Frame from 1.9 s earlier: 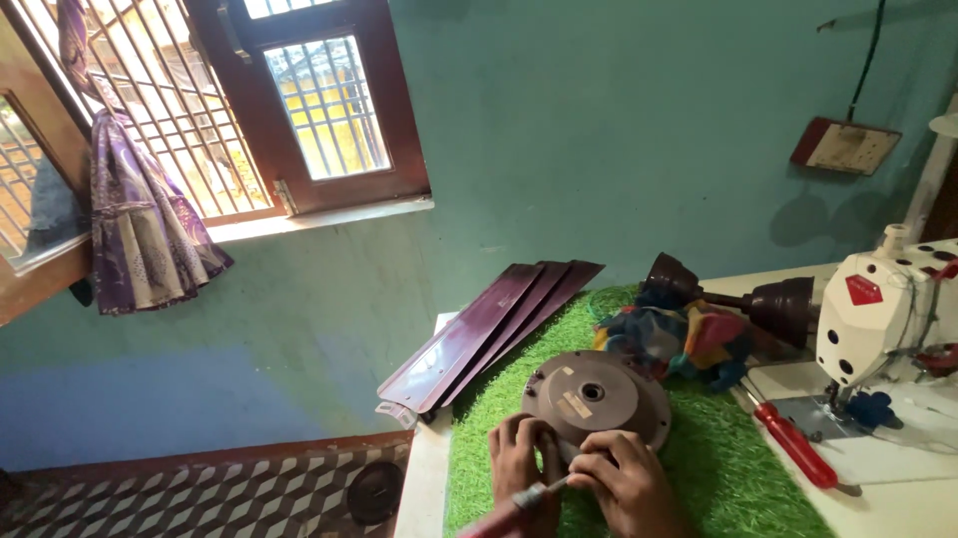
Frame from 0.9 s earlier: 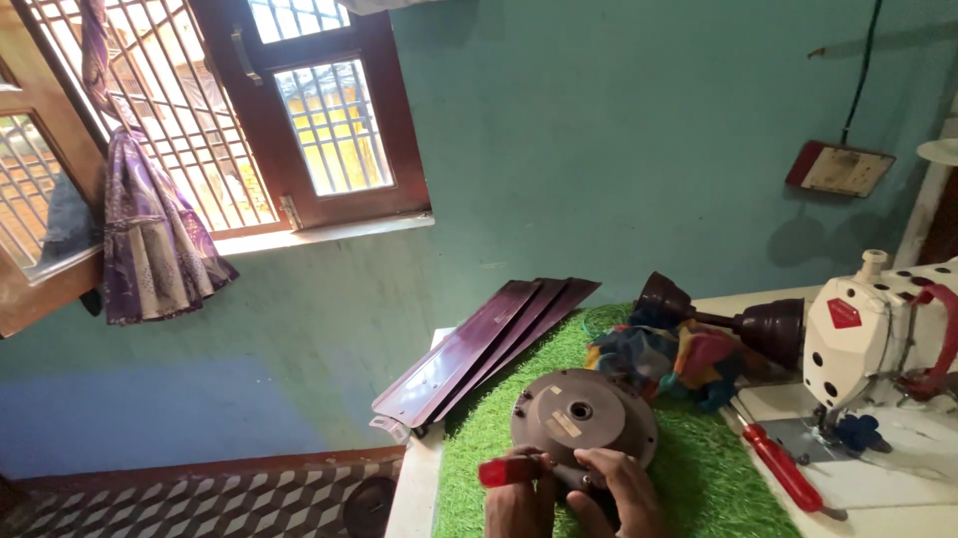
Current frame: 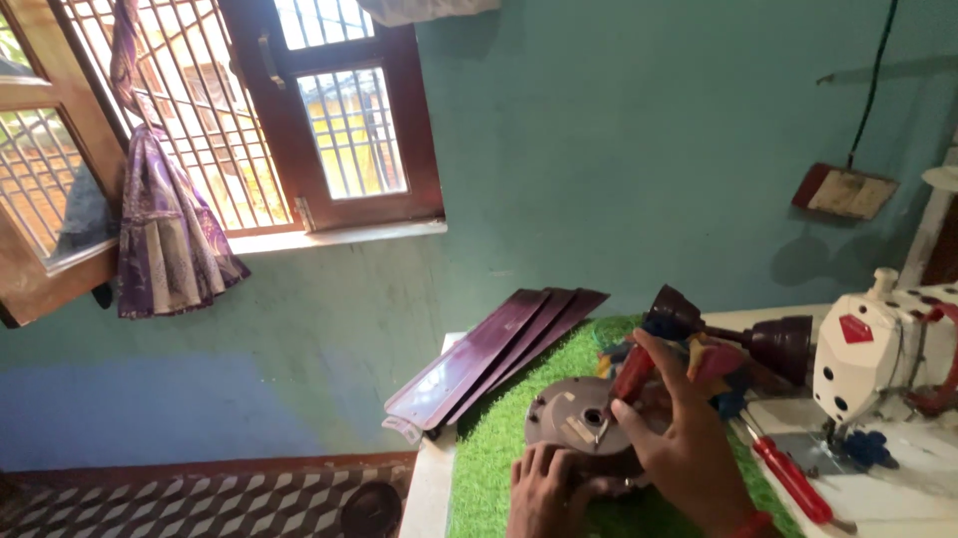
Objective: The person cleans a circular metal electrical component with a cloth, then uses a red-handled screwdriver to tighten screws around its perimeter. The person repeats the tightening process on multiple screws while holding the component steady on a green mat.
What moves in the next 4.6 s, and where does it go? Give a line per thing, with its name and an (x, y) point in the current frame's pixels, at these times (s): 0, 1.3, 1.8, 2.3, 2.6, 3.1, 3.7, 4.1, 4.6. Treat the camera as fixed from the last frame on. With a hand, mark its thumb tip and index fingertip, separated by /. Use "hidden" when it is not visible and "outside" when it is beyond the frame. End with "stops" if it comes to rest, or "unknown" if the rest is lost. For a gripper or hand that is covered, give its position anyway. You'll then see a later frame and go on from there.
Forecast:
red-handled tester screwdriver: (624, 389) (623, 419) (626, 419) (629, 412) (619, 413) (610, 416) (620, 411) (625, 412) (630, 421)
left hand: (599, 488)/(580, 463) (618, 502)/(578, 456) (619, 499)/(572, 436) (578, 453)/(539, 412) (571, 450)/(537, 418) (572, 450)/(540, 416) (578, 458)/(548, 412) stops
right hand: (617, 407)/(640, 335) (623, 434)/(633, 362) (627, 438)/(633, 368) (627, 432)/(641, 361) (617, 431)/(624, 358) (596, 432)/(608, 361) (601, 424)/(626, 365) (599, 424)/(624, 365) (599, 416)/(613, 374)

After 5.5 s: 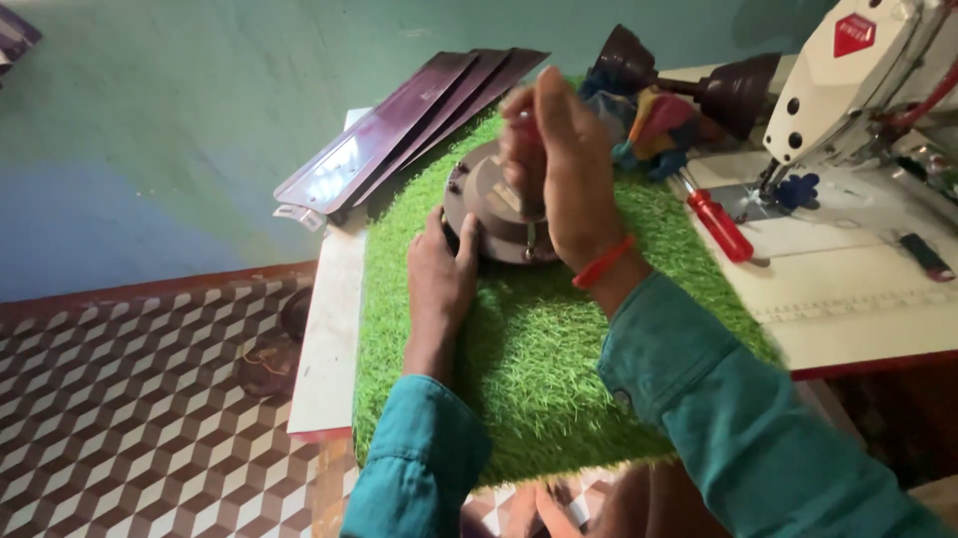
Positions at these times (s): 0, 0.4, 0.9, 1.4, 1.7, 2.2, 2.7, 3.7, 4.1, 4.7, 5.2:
red-handled tester screwdriver: (530, 179) (545, 171) (540, 168) (523, 167) (511, 166) (527, 174) (539, 151) (507, 157) (512, 144) (531, 132) (577, 190)
round metal fan motor housing: (501, 202) (510, 194) (505, 194) (498, 191) (491, 196) (500, 192) (495, 185) (488, 184) (488, 183) (496, 183) (503, 181)
left hand: (473, 218)/(444, 204) (465, 216)/(436, 204) (463, 214)/(437, 200) (462, 213)/(437, 198) (463, 213)/(435, 198) (460, 217)/(427, 198) (513, 252)/(510, 232) stops
right hand: (551, 79)/(517, 113) (584, 40)/(578, 99) (542, 32)/(546, 92) (528, 42)/(514, 104) (490, 66)/(494, 129) (533, 42)/(535, 110) (498, 114)/(523, 132) (500, 97)/(486, 88) (489, 113)/(495, 73) (526, 118)/(523, 50) (577, 146)/(584, 105)

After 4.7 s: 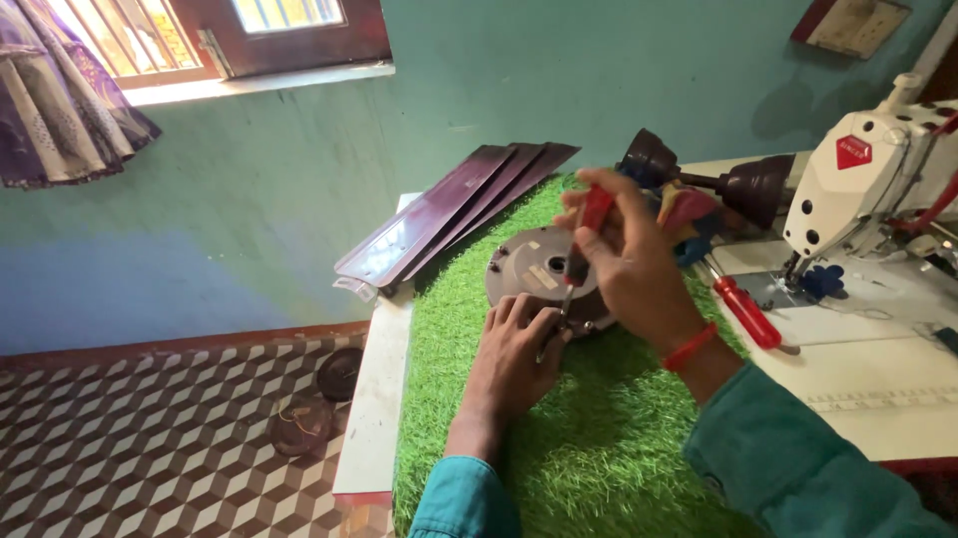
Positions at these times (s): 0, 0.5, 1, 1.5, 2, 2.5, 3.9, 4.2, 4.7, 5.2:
red-handled tester screwdriver: (584, 239) (628, 282) (657, 313) (653, 320) (649, 321) (652, 318) hidden hidden hidden hidden
round metal fan motor housing: (548, 276) (555, 275) (564, 275) stops
left hand: (565, 334)/(563, 318) (566, 337)/(563, 321) (564, 331)/(569, 318) (569, 335)/(561, 317) (565, 330)/(565, 317) (562, 330)/(561, 323) (563, 344)/(553, 325) (559, 341)/(555, 329) (539, 321)/(540, 317) (551, 335)/(553, 325)
right hand: (579, 227)/(578, 174) (623, 249)/(628, 213) (665, 282)/(675, 260) (656, 287)/(667, 272) (646, 291)/(660, 276) (639, 296)/(655, 282) (565, 326)/(566, 316) (566, 327)/(568, 318) (570, 337)/(575, 323) (566, 341)/(567, 327)

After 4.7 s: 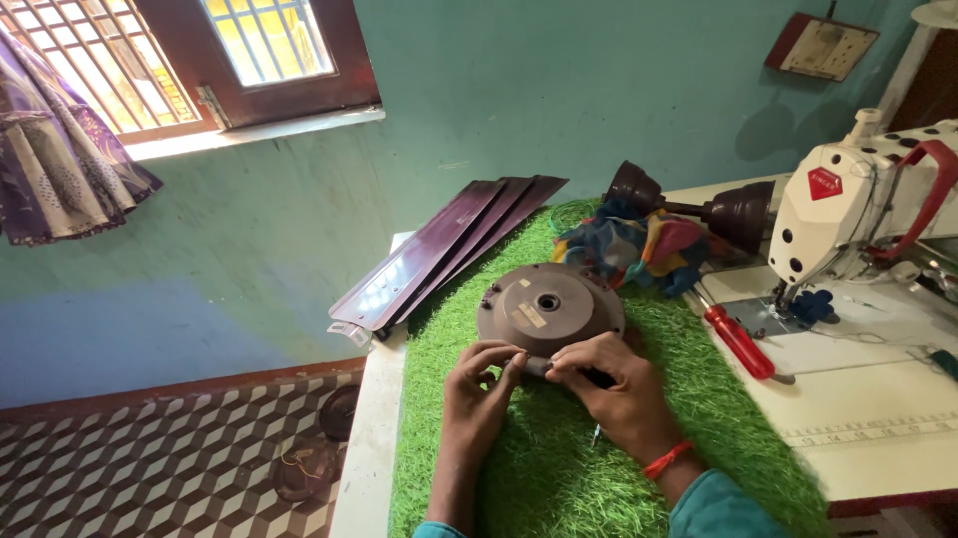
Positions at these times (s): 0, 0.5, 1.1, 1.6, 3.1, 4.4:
red-handled tester screwdriver: hidden hidden (624, 357) (624, 357) (624, 357) (615, 300)
left hand: (523, 362)/(524, 357) (535, 375)/(538, 365) (540, 380)/(542, 365) (539, 380)/(540, 371) (487, 386)/(486, 389) (571, 377)/(562, 356)
right hand: (553, 378)/(557, 364) (549, 382)/(550, 367) (551, 385)/(546, 356) (547, 389)/(547, 370) (625, 364)/(630, 365) (622, 327)/(641, 279)

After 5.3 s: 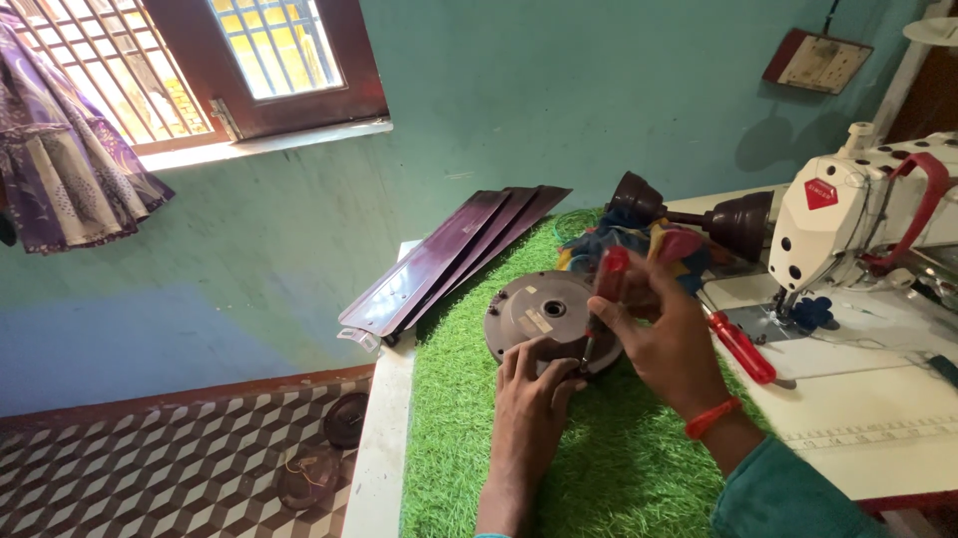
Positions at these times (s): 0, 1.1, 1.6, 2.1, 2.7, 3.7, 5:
red-handled tester screwdriver: (602, 299) (588, 301) (566, 308) (579, 309) (568, 309) (599, 317) (605, 307)
right hand: (595, 307)/(615, 258) (572, 273)/(584, 258) (566, 271)/(554, 261) (574, 266)/(568, 252) (579, 265)/(568, 258) (598, 274)/(596, 253) (581, 278)/(600, 259)

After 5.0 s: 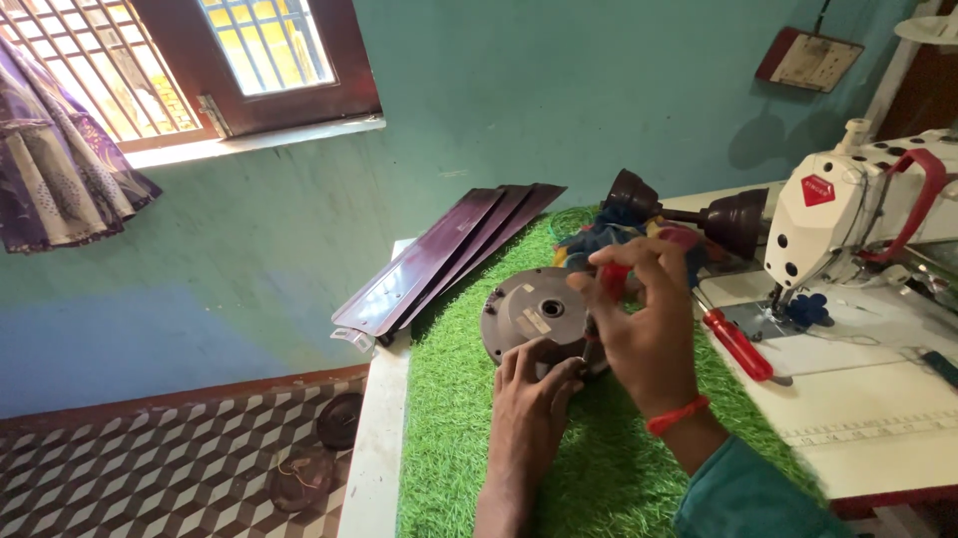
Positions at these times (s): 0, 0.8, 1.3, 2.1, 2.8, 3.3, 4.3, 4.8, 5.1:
red-handled tester screwdriver: (603, 306) (592, 294) (662, 339) stops
left hand: (578, 382)/(578, 360) (574, 382)/(574, 358) (578, 382)/(570, 356) (571, 388)/(558, 356) (573, 390)/(557, 355) (574, 387)/(560, 362) stops
right hand: (578, 277)/(597, 257) (584, 275)/(577, 245) (670, 285)/(678, 269) (571, 363)/(586, 352) (573, 372)/(580, 338) (576, 366)/(577, 341) (577, 371)/(578, 348) (579, 367)/(575, 347) (585, 363)/(583, 348)

